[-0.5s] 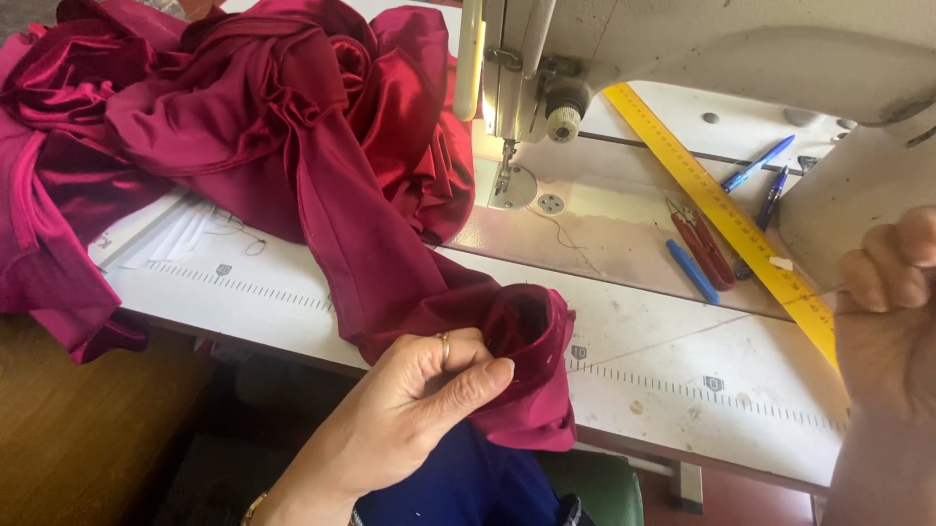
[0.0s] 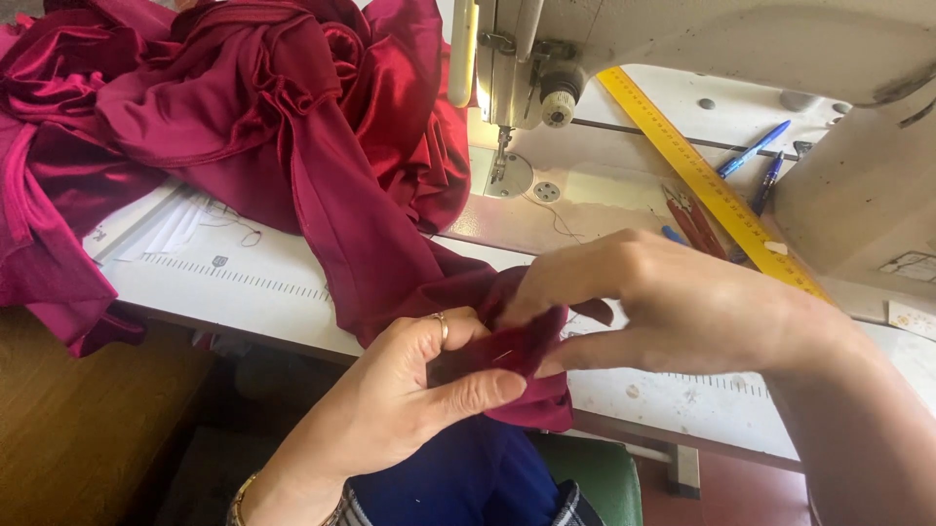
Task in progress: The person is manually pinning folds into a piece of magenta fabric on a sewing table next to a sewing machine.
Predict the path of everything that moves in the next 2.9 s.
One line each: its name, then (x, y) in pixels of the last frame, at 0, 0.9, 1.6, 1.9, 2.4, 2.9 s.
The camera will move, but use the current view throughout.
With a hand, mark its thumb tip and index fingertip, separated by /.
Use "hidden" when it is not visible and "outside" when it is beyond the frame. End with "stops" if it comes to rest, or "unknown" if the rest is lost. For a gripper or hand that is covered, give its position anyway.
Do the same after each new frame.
magenta satin garment sleeve: (439, 292) (500, 365) (574, 309) (472, 296) (463, 297) (459, 306)
sewing needle with thread: hidden hidden hidden hidden (695, 338) (699, 412)
left hand: (521, 377)/(517, 380) (528, 299)/(518, 293) (536, 214)/(579, 217) (460, 302)/(460, 299) (454, 336)/(459, 314) (490, 414)/(480, 347)
right hand: (532, 372)/(501, 342) (553, 408)/(564, 403) (606, 326)/(606, 305) (542, 354)/(596, 281) (706, 368)/(665, 307) (846, 403)/(807, 372)

